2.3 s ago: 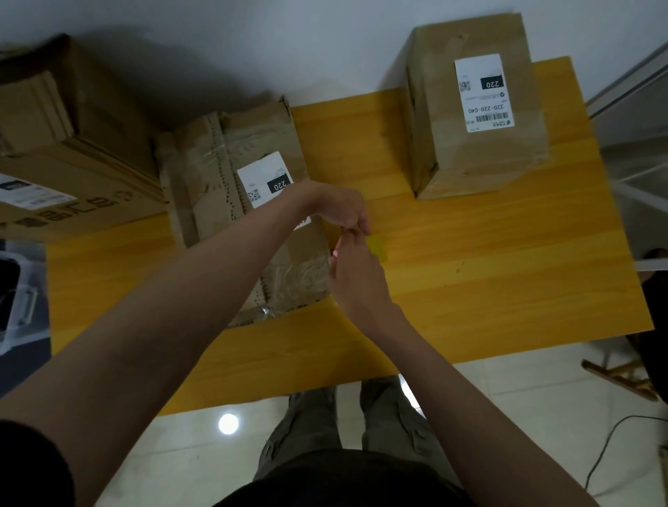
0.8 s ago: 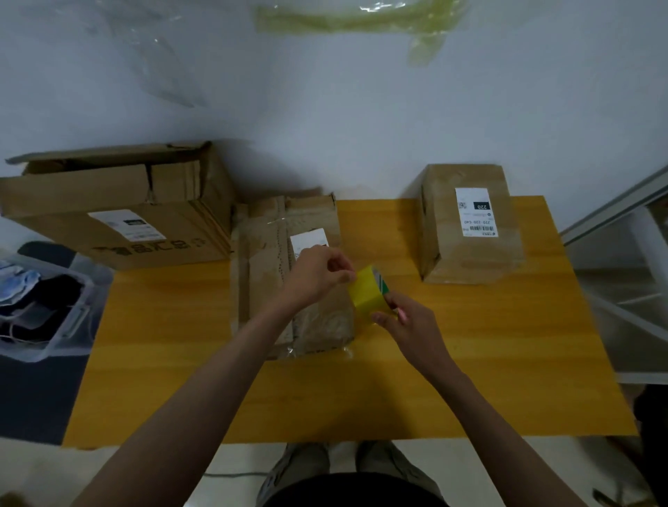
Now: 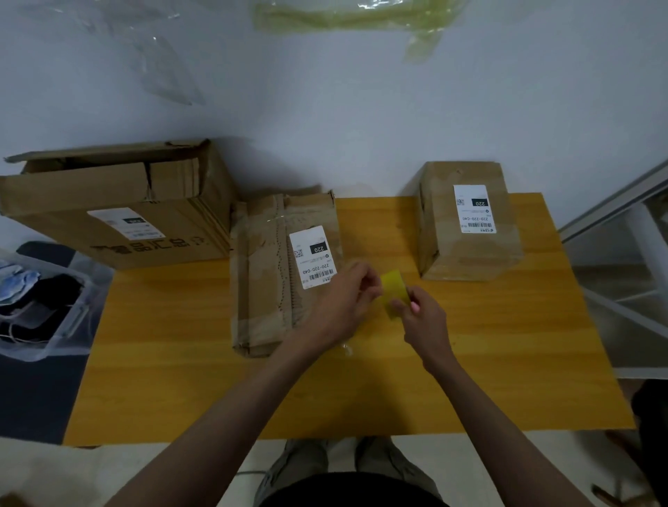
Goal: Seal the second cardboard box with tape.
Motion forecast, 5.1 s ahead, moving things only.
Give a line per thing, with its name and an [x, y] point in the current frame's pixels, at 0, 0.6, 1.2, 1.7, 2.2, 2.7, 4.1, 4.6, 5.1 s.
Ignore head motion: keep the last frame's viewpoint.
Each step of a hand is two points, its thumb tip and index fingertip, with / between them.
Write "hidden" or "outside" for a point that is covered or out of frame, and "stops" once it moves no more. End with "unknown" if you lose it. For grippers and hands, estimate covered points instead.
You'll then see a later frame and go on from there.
flat taped cardboard box: [287, 272] [287, 272] [287, 272] [287, 272] [287, 272] [292, 271] [325, 287] [325, 286] [309, 294]
yellow tape roll: [395, 292] [409, 286] [420, 314] [408, 308] stops
small pink box cutter: [414, 306] [426, 313] [400, 330] [385, 340] stops
left hand: [379, 288]/[378, 288] [397, 275]/[378, 250] [292, 285]/[293, 278] [298, 288]/[286, 264] [255, 298]/[238, 271] [245, 297]/[235, 297] [311, 211]/[296, 193] [279, 216]/[278, 219] [270, 227]/[271, 239]
right hand: [395, 301]/[396, 304] [406, 302]/[409, 308] [413, 336]/[415, 327] [309, 279]/[314, 255] [316, 284]/[321, 257] [331, 273]/[329, 275] [348, 210]/[357, 192] [374, 203]/[382, 211] [345, 215]/[345, 238]

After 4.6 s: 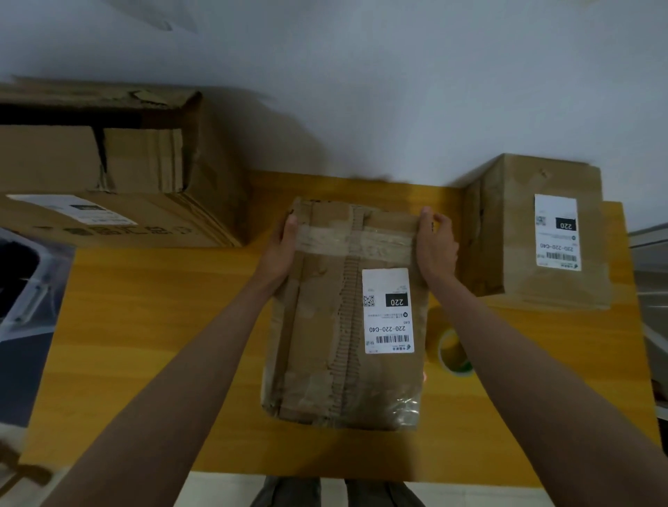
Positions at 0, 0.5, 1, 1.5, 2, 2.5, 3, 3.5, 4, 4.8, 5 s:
flat taped cardboard box: [349, 312] [327, 320] [329, 322] [338, 333] [366, 350] [290, 304] [297, 309] [302, 302] [303, 302] [317, 304] [321, 306]
left hand: [296, 214]/[294, 211] [283, 228]/[281, 236] [270, 223]/[276, 236] [383, 211]/[326, 190] [346, 238]/[365, 241] [395, 278]/[374, 238] [348, 268]/[334, 225] [305, 355]/[284, 310] [216, 315]/[192, 298] [221, 320]/[231, 319] [229, 319]/[231, 335]
right hand: [428, 209]/[431, 216] [387, 222]/[380, 250] [408, 239]/[385, 262] [393, 214]/[396, 211] [431, 228]/[405, 234] [391, 270]/[401, 260] [365, 279]/[392, 267] [368, 276]/[388, 268] [368, 275]/[387, 272] [355, 350]/[389, 323] [365, 348]/[384, 329]

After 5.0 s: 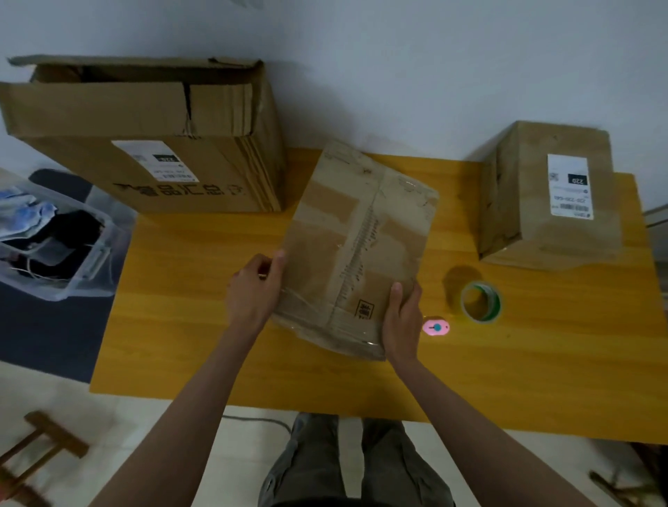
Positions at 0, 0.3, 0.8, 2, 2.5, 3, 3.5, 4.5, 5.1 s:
flat taped cardboard box: [355, 251] [356, 255] [358, 262] [406, 268] [402, 269] [407, 268] [405, 269] [359, 253] [361, 254]
left hand: [279, 251]/[277, 272] [300, 231]/[279, 236] [353, 164]/[335, 137] [435, 153]/[418, 133] [389, 147]/[366, 139] [372, 149]/[341, 130] [413, 301]/[388, 254] [436, 372]/[420, 276] [304, 279]/[284, 281]
right hand: [396, 281]/[411, 274] [417, 256]/[437, 241] [402, 171]/[416, 150] [452, 153]/[457, 138] [459, 151]/[458, 142] [460, 151]/[472, 136] [451, 256]/[482, 227] [429, 265]/[407, 271] [400, 272]/[401, 283]

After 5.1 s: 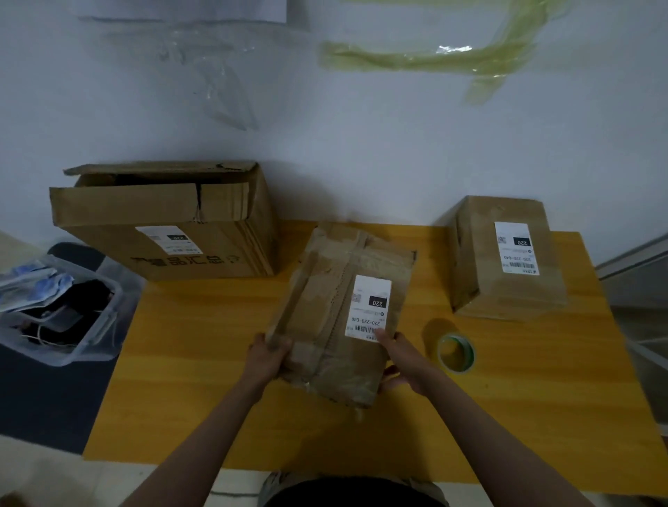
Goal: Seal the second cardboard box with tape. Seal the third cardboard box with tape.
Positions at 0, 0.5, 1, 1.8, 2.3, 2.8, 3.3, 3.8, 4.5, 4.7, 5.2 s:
flat taped cardboard box: [344, 312] [380, 255] [371, 245] [377, 247] stops
large open cardboard box: [169, 222] [169, 222] [172, 221] [173, 310] [262, 352] [334, 350] stops
yellow tape roll: [455, 353] [455, 353] [455, 353] [455, 353] [455, 353] [457, 351] [455, 348] [499, 313] [492, 330] [498, 363] [452, 365]
strip of clear tape: hidden hidden hidden hidden hidden hidden hidden hidden hidden [496, 307] [460, 319]
left hand: [292, 337]/[275, 339] [324, 248]/[320, 224] [205, 241]/[204, 181] [222, 341]/[203, 307] [341, 401]/[327, 367] [428, 378]/[402, 347] [430, 376]/[413, 342] [459, 320]/[450, 287] [477, 290]/[471, 289] [492, 284]/[482, 288] [459, 303]/[453, 311]
right hand: [376, 327]/[380, 337] [358, 287]/[359, 284] [318, 271]/[314, 279] [250, 284]/[271, 263] [367, 331]/[363, 311] [456, 377]/[454, 359] [462, 364]/[451, 362] [501, 327]/[501, 328] [475, 356]/[480, 344] [501, 355]/[486, 349] [454, 346]/[446, 349]

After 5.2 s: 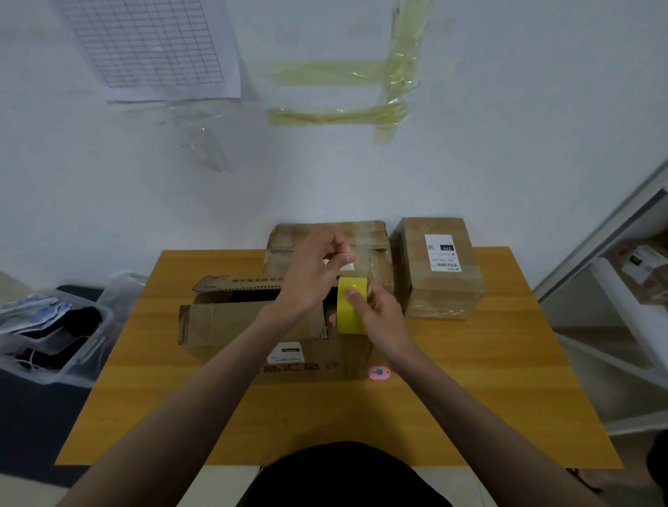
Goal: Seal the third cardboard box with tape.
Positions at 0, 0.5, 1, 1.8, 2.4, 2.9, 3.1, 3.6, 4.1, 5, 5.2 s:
small pink box cutter: [379, 373] [379, 373] [377, 375] [407, 262] [360, 272] [353, 273] [354, 273] [392, 274] [399, 294] [378, 312] [386, 310]
strip of clear tape: [353, 268] [360, 255] [350, 254] [353, 255] [349, 254] [351, 251] [352, 249] [354, 248] [359, 244] stops
left hand: [348, 254]/[342, 257] [364, 292]/[352, 239] [362, 290]/[348, 235] [365, 301]/[350, 238] [364, 299]/[346, 238] [360, 294]/[350, 243] [362, 291]/[351, 239] [365, 293]/[350, 235] [365, 299]/[355, 224] [345, 285]/[370, 234] [346, 282]/[357, 231]
right hand: [346, 283]/[356, 303] [362, 283]/[365, 308] [373, 371]/[377, 357] [408, 264]/[397, 249] [360, 279]/[350, 275] [355, 288]/[349, 278] [357, 287]/[348, 277] [388, 277]/[385, 272] [376, 295]/[370, 294] [353, 309]/[352, 311] [360, 310]/[376, 288]

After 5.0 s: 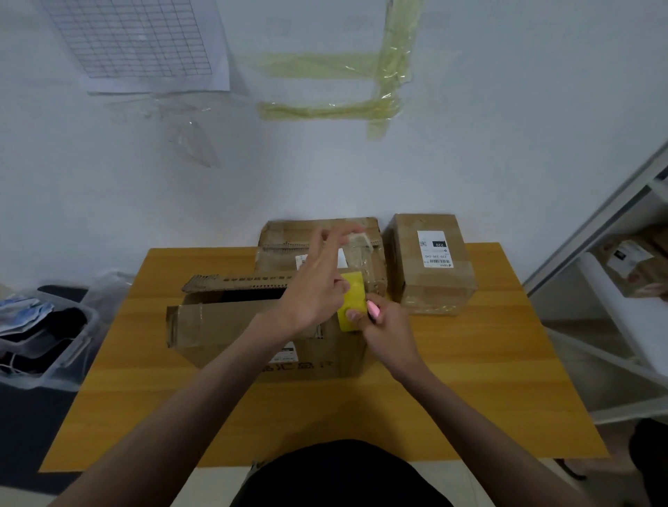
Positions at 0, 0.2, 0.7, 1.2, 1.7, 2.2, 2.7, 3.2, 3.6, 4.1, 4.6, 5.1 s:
yellow tape roll: [352, 301] [358, 303] [355, 307] [375, 303] [404, 345] [384, 378] [381, 403] stops
small pink box cutter: [374, 310] [382, 308] [377, 319] [397, 311] [410, 337] [389, 366] [411, 382] [411, 388] stops
strip of clear tape: [359, 247] [355, 245] [352, 246] [370, 243] [375, 239] [348, 240] [346, 252] [336, 249] [332, 247] [334, 256] [360, 258] [345, 283]
left hand: [340, 284]/[365, 231] [341, 280]/[352, 229] [340, 279]/[348, 228] [376, 277]/[372, 205] [390, 260]/[371, 211] [340, 253]/[333, 232] [338, 261]/[329, 245] [325, 259]/[321, 247] [317, 259]/[310, 246] [320, 266]/[315, 254] [302, 294]/[303, 275] [311, 298]/[317, 296]
right hand: [348, 307]/[348, 310] [356, 309]/[371, 286] [356, 318]/[363, 301] [371, 309]/[389, 292] [404, 341]/[408, 336] [387, 364]/[388, 371] [415, 372]/[423, 369] [357, 267]/[345, 255] [358, 267]/[350, 255] [347, 262]/[351, 259] [370, 247]/[375, 244] [342, 292]/[352, 269]

